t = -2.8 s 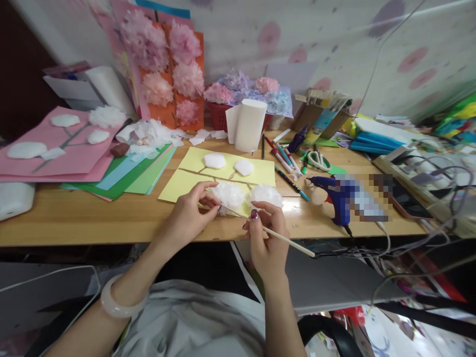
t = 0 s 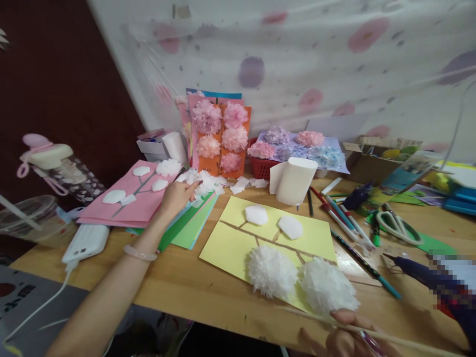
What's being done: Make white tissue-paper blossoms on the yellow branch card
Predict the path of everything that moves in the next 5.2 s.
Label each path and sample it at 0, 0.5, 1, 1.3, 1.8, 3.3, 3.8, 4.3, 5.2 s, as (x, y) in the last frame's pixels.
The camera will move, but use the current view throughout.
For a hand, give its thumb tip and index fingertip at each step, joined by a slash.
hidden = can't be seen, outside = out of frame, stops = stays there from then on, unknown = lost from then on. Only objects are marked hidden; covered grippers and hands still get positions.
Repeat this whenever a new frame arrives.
long wooden stick: hidden hidden (381, 336) (377, 339) outside outside outside (344, 319) outside
yellow branch card with white blossoms: (269, 250) (269, 250) (269, 250) (269, 250) (269, 250) (257, 233) stops
small white tissue piece: hidden (201, 188) (209, 201) (254, 281) (278, 318) hidden hidden hidden hidden
left hand: (199, 182)/(193, 201) (200, 191)/(203, 193) (208, 205)/(202, 197) (247, 270)/(251, 271) (267, 306)/(270, 314) (234, 263)/(244, 248) (237, 265)/(247, 251) (237, 270)/(247, 257) (238, 266)/(245, 252)

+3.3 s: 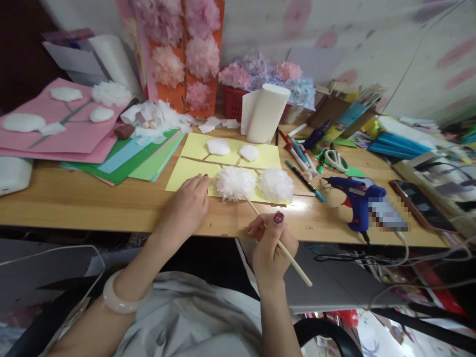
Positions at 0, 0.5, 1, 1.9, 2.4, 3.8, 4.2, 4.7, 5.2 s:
long wooden stick: (277, 241) (281, 230) (289, 198) (334, 228) (326, 230) (320, 226) (322, 227) (350, 241) (329, 235)
left hand: (203, 190)/(213, 179) (206, 191)/(216, 182) (205, 195)/(216, 186) (206, 192)/(214, 183) (237, 204)/(227, 210) (240, 214)/(246, 216) (239, 199)/(241, 199) (231, 214)/(235, 218) (274, 269)/(280, 283)
right hand: (274, 216)/(252, 230) (277, 204)/(252, 224) (279, 170)/(256, 205) (331, 193)/(288, 226) (335, 203)/(309, 236) (324, 200)/(293, 227) (328, 203)/(296, 229) (350, 210)/(313, 235) (348, 211)/(292, 237)

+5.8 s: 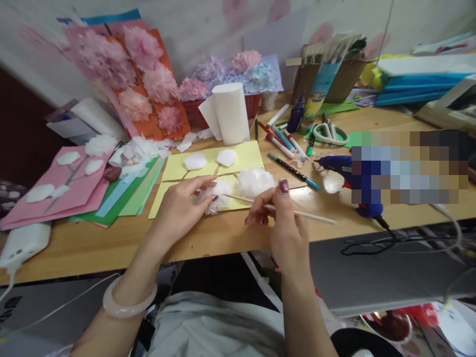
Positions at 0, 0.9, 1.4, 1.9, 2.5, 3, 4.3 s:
long wooden stick: (281, 209) (290, 204) (390, 175) (359, 231) (272, 230) (272, 231) (282, 235)
blue hot glue gun: (361, 178) (361, 178) (359, 168) (337, 221) (251, 216) (251, 217) (257, 218)
left hand: (214, 195)/(217, 178) (212, 194)/(221, 193) stops
right hand: (277, 181)/(253, 216) (281, 184)/(263, 210) (346, 168)/(369, 162) (303, 214)/(321, 206) (233, 221)/(250, 203) (234, 223)/(249, 202) (245, 222)/(253, 202)

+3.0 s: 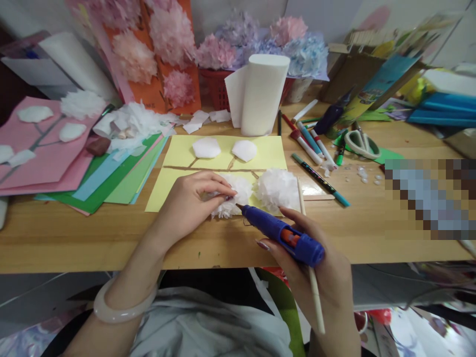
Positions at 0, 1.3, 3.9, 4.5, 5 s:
long wooden stick: (311, 258) (325, 266) (323, 275) (321, 235) (349, 261)
blue hot glue gun: (284, 235) (295, 239) (422, 214) stops
left hand: (229, 194)/(238, 195) (228, 195)/(237, 195) (236, 206)/(230, 211) (199, 192)/(209, 173) (199, 193)/(211, 175)
right hand: (260, 239)/(276, 213) (274, 239)/(282, 214) (341, 245)/(280, 257) (320, 196)/(279, 225) (387, 214)/(301, 241)

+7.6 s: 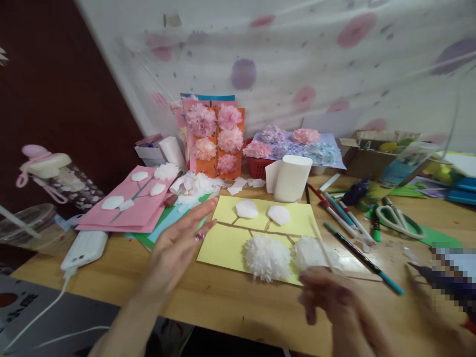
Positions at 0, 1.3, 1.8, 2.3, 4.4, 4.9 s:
left hand: (201, 230)/(213, 204) (196, 284)/(212, 246) (193, 287)/(211, 247) (198, 286)/(213, 247) (172, 204)/(177, 202) (190, 210)/(192, 206)

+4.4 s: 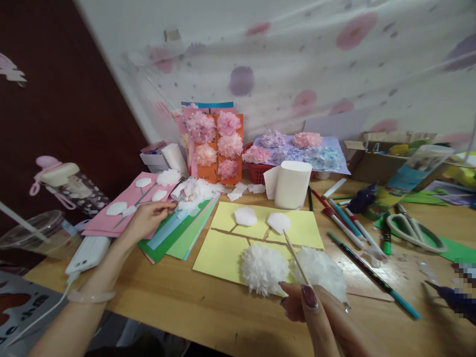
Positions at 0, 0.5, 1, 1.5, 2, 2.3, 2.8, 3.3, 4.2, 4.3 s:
long wooden stick: hidden hidden (345, 338) outside outside outside outside outside outside outside
small white tissue piece: hidden (190, 206) (194, 212) (269, 308) (284, 294) hidden hidden hidden hidden hidden
left hand: (171, 211)/(177, 208) (190, 216)/(192, 212) (191, 217)/(187, 214) (255, 304)/(265, 311) (276, 287)/(285, 290) (242, 264)/(253, 250) (236, 267)/(242, 235) (236, 267)/(242, 236) (237, 266)/(246, 239) (237, 267)/(245, 240)

